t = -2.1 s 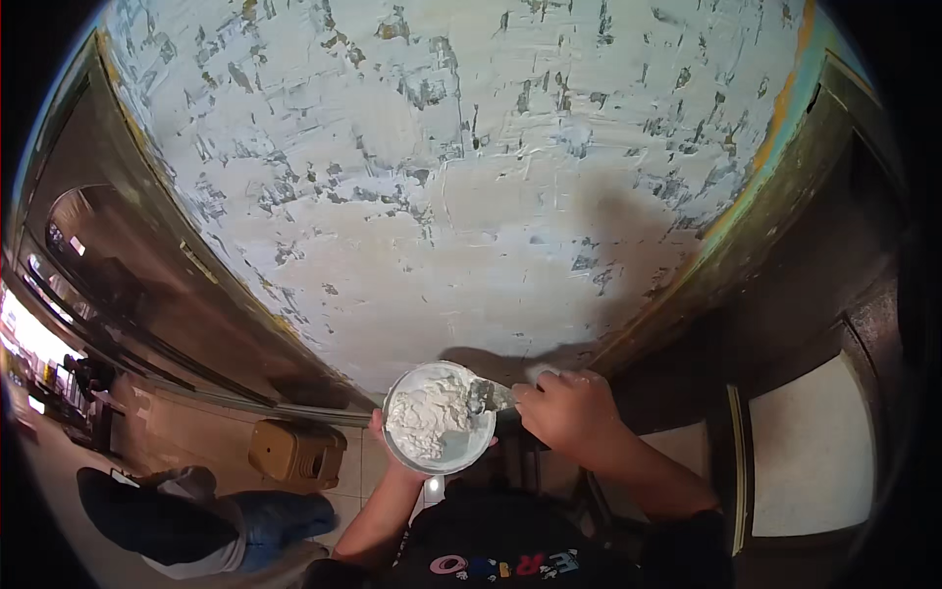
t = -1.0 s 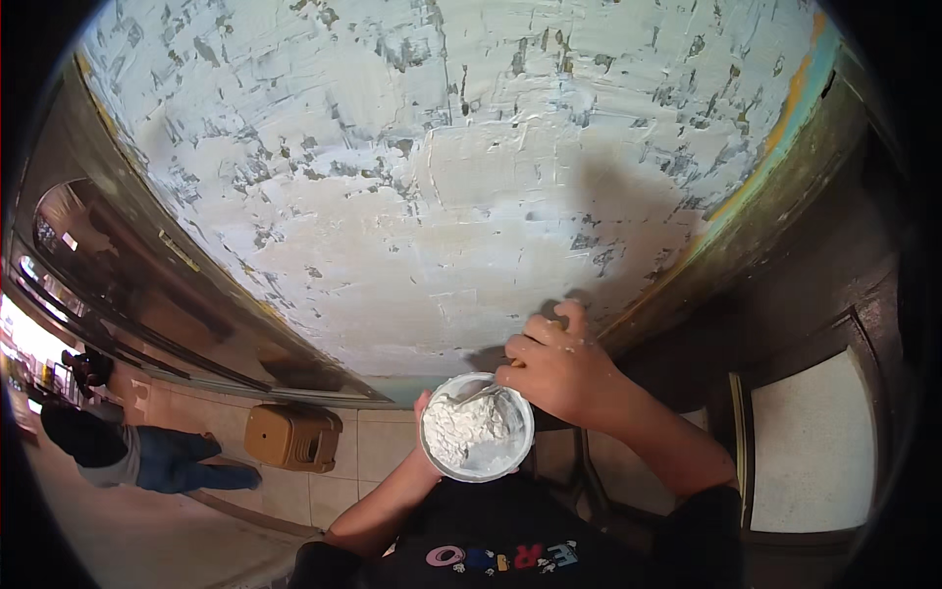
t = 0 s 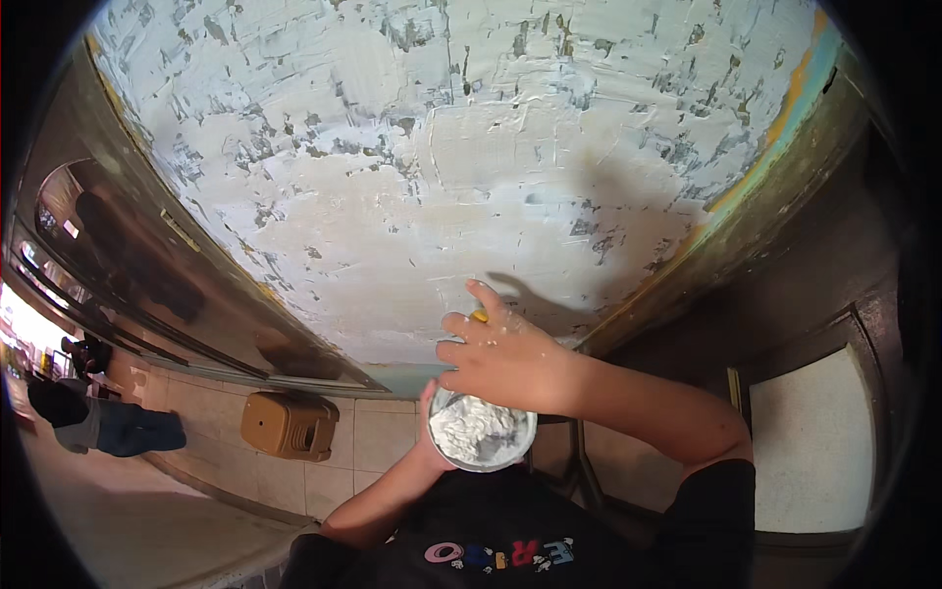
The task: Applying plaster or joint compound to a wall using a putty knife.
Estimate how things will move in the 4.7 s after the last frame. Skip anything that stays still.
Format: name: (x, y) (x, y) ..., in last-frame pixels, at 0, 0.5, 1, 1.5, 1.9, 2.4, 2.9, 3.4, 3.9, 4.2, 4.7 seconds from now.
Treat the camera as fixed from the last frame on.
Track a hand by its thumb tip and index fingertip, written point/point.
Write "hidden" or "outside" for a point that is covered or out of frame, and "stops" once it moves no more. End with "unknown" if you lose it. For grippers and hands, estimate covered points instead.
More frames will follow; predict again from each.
round plastic tub of white compound: (483, 421) (447, 389) (437, 383) (427, 373) (424, 377) (431, 383) (443, 392) (439, 389) (452, 382) (463, 391) (466, 383)
yellow-handled putty knife: (480, 346) (502, 341) (504, 341) (494, 381) (488, 406) (489, 389) (508, 355) (481, 375) (508, 343) (500, 352) (509, 351)
left hand: (434, 373)/(496, 367) (382, 360)/(455, 340) (360, 365)/(437, 332) (360, 375)/(410, 337) (360, 388)/(405, 346) (354, 394)/(409, 347) (369, 386)/(429, 348) (367, 382)/(429, 345) (378, 371)/(448, 332) (391, 373)/(455, 342) (393, 367)/(456, 339)
right hand: (472, 379)/(469, 381) (500, 357)/(498, 362) (520, 334)/(521, 327) (501, 382)/(506, 370) (497, 415)/(502, 398) (507, 395)/(505, 388) (533, 361)/(531, 352) (513, 382)/(497, 373) (514, 326)/(511, 321) (484, 343)/(490, 337) (493, 338)/(495, 333)

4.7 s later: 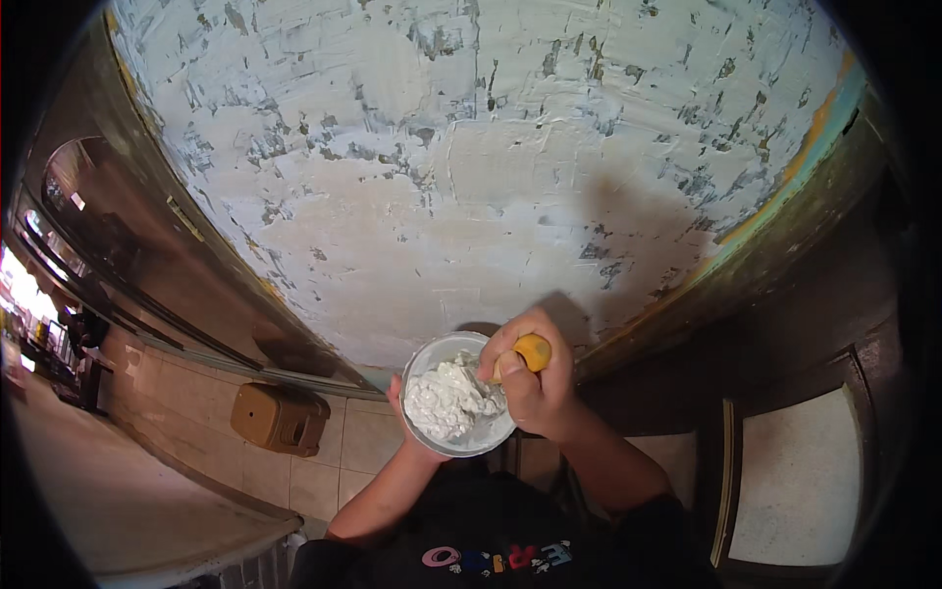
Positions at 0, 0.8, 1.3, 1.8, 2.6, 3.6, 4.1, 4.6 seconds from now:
round plastic tub of white compound: (461, 395) (452, 403) (459, 410) (455, 405) (456, 400) (454, 400) (457, 400) (468, 418)
yellow-handled putty knife: (508, 370) (476, 388) (490, 394) (490, 388) (478, 400) (493, 380) (534, 389) (525, 401)
left hand: (389, 373)/(455, 350) (379, 379)/(451, 355) (386, 385)/(453, 359) (383, 379)/(450, 356) (386, 380)/(452, 356) (382, 381)/(445, 353) (383, 381)/(451, 351) (399, 385)/(483, 362)
right hand: (493, 355)/(495, 350) (468, 383)/(472, 371) (462, 391)/(468, 374) (471, 373)/(477, 360) (470, 391)/(477, 380) (483, 362)/(493, 356) (561, 354)/(554, 384) (632, 375)/(557, 397)

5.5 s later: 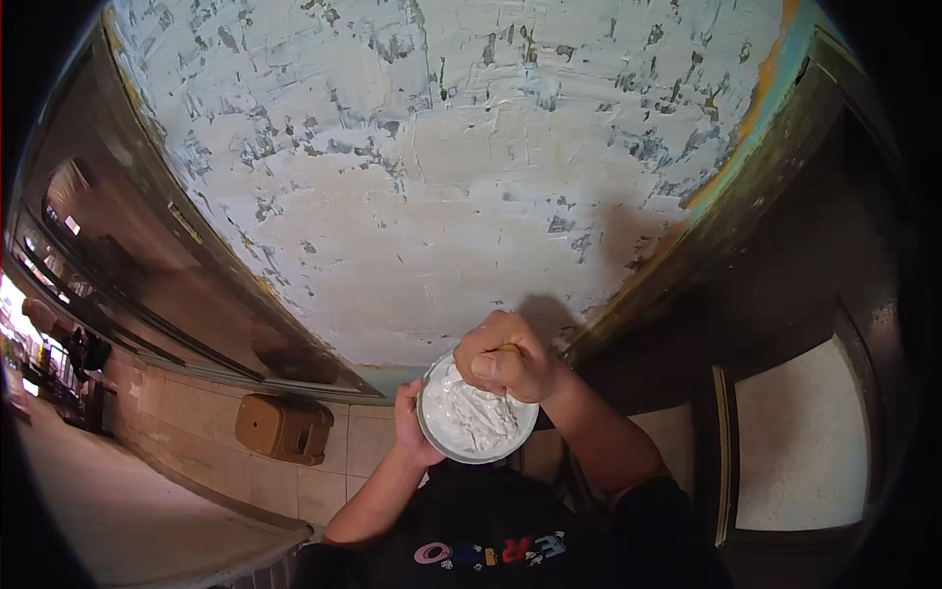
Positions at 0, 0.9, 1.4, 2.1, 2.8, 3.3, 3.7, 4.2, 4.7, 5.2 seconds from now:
round plastic tub of white compound: (477, 405) (459, 386) (464, 386) (457, 386) (461, 387) (461, 379) (455, 376) (419, 374) (442, 391) (454, 391)
yellow-handled putty knife: (496, 364) (539, 337) (521, 343) (480, 378) (522, 348) (462, 440) (522, 349) (508, 363) (490, 392) (497, 399)
left hand: (410, 376)/(463, 365) (401, 374)/(441, 359) (408, 367)/(446, 358) (403, 372)/(439, 362) (403, 377)/(435, 367) (408, 372)/(433, 364) (400, 375)/(427, 363) (364, 377)/(384, 358) (390, 382)/(406, 367) (401, 382)/(422, 371)
right hand: (475, 363)/(496, 384) (598, 277)/(577, 307) (566, 290)/(551, 323) (514, 352)/(503, 377) (584, 288)/(556, 321) (430, 510)/(449, 490) (599, 286)/(566, 317) (526, 353)/(529, 354) (490, 400)/(500, 397) (503, 406)/(508, 407)

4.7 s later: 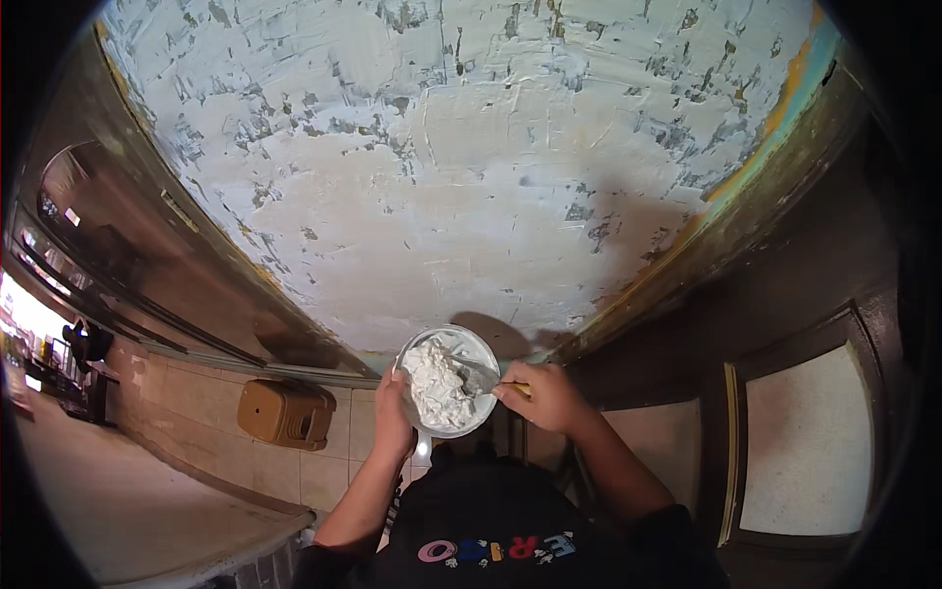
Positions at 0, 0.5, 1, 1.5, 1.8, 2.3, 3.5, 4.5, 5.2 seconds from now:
round plastic tub of white compound: (447, 381) (460, 382) (462, 382) (463, 380) (459, 370) (454, 363) (454, 365) (463, 375) (435, 358)
yellow-handled putty knife: (497, 383) (504, 390) (531, 374) (510, 388) (506, 380) (515, 367) (516, 367) (511, 366) (510, 362)
left hand: (395, 372)/(411, 356) (406, 372)/(427, 361) (409, 371)/(431, 360) (406, 366)/(432, 357) (402, 363)/(428, 352) (393, 361)/(418, 352) (391, 362)/(413, 350) (406, 363)/(425, 352) (379, 353)/(398, 342)
right hand: (497, 392)/(507, 388) (511, 398)/(515, 399) (534, 393)/(540, 373) (521, 402)/(524, 386) (520, 401)/(522, 383) (522, 381)/(532, 370) (521, 383)/(538, 372) (517, 375)/(534, 366) (524, 366)/(533, 356)

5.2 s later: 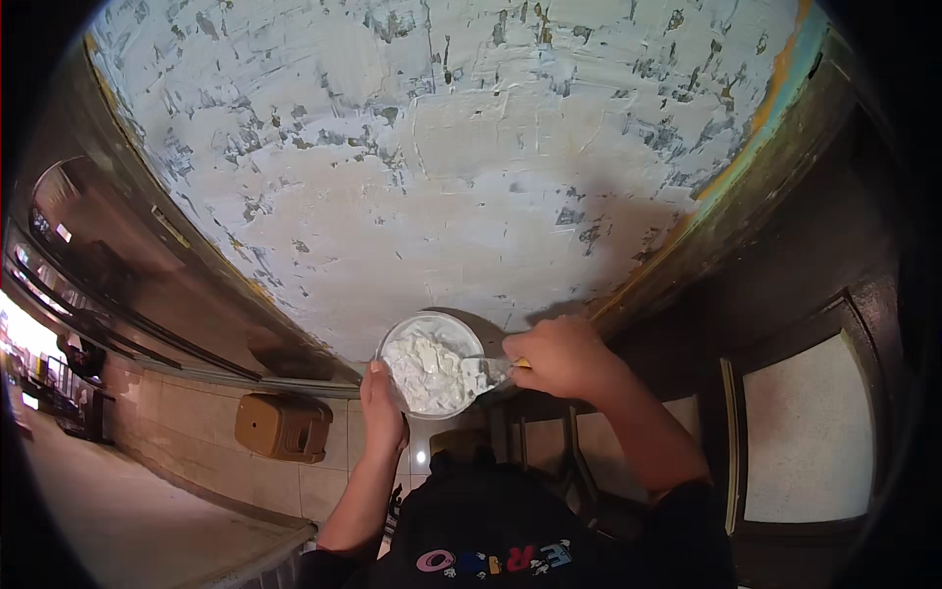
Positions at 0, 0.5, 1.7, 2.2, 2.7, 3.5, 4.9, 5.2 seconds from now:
round plastic tub of white compound: (431, 365) (431, 359) (450, 393) (451, 388) (435, 372) (453, 403) (429, 376) (418, 371)
yellow-handled putty knife: (506, 367) (475, 404) (487, 397) (503, 399) (477, 401) (517, 362) (508, 372) (512, 373)
left hand: (375, 362)/(394, 351) (382, 372)/(388, 355) (399, 379)/(418, 374) (395, 378)/(414, 369) (387, 376)/(403, 362) (404, 376)/(422, 369) (371, 376)/(388, 360) (359, 388)/(368, 367)
right hand: (520, 371)/(530, 361) (476, 414)/(494, 408) (492, 394)/(505, 398) (507, 397)/(510, 412) (489, 421)/(496, 409) (535, 366)/(525, 357) (530, 380)/(518, 365) (529, 380)/(522, 366)

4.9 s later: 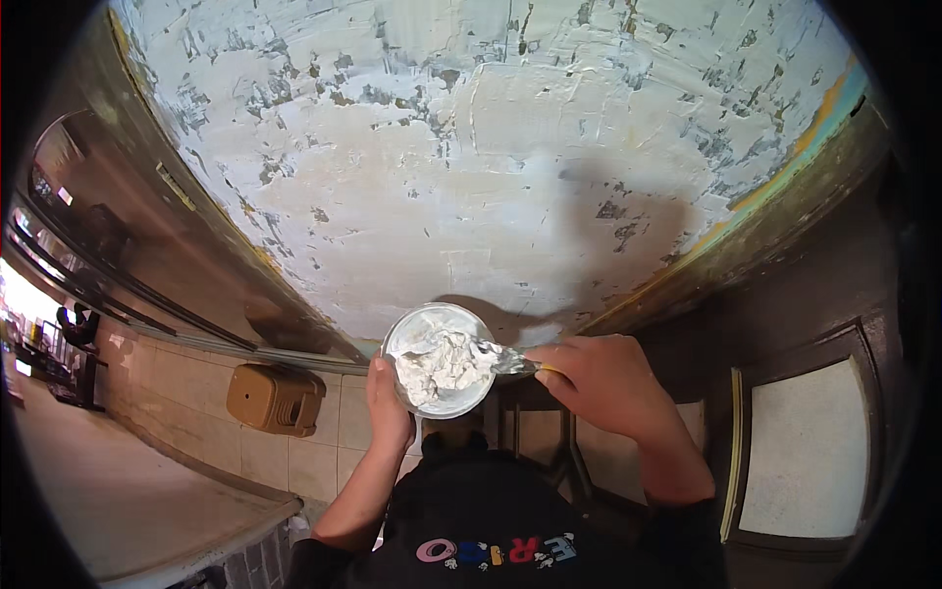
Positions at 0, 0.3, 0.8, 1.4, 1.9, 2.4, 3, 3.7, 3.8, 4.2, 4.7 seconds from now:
round plastic tub of white compound: (439, 361) (427, 355) (430, 364) (454, 380) (453, 375) (443, 370) (455, 355) (452, 344) (451, 342) (451, 333) (465, 344)
yellow-handled putty knife: (527, 364) (530, 365) (509, 362) (513, 379) (519, 386) (509, 385) (524, 368) (537, 357) (527, 362) (538, 348) (687, 259)
left hand: (378, 358)/(395, 342) (365, 370)/(374, 348) (371, 365)/(378, 347) (400, 366)/(415, 353) (395, 366)/(413, 351) (376, 359)/(425, 345) (386, 347)/(442, 323) (386, 333)/(452, 296) (383, 335)/(445, 294) (372, 321)/(443, 286) (387, 324)/(459, 296)
right hand: (549, 374)/(537, 357) (547, 373)/(540, 359) (529, 380)/(519, 359) (524, 387)/(511, 368) (533, 395)/(517, 376) (515, 399)/(508, 383) (540, 382)/(523, 365) (546, 373)/(537, 354) (541, 378)/(532, 359) (550, 366)/(540, 346) (679, 291)/(683, 256)

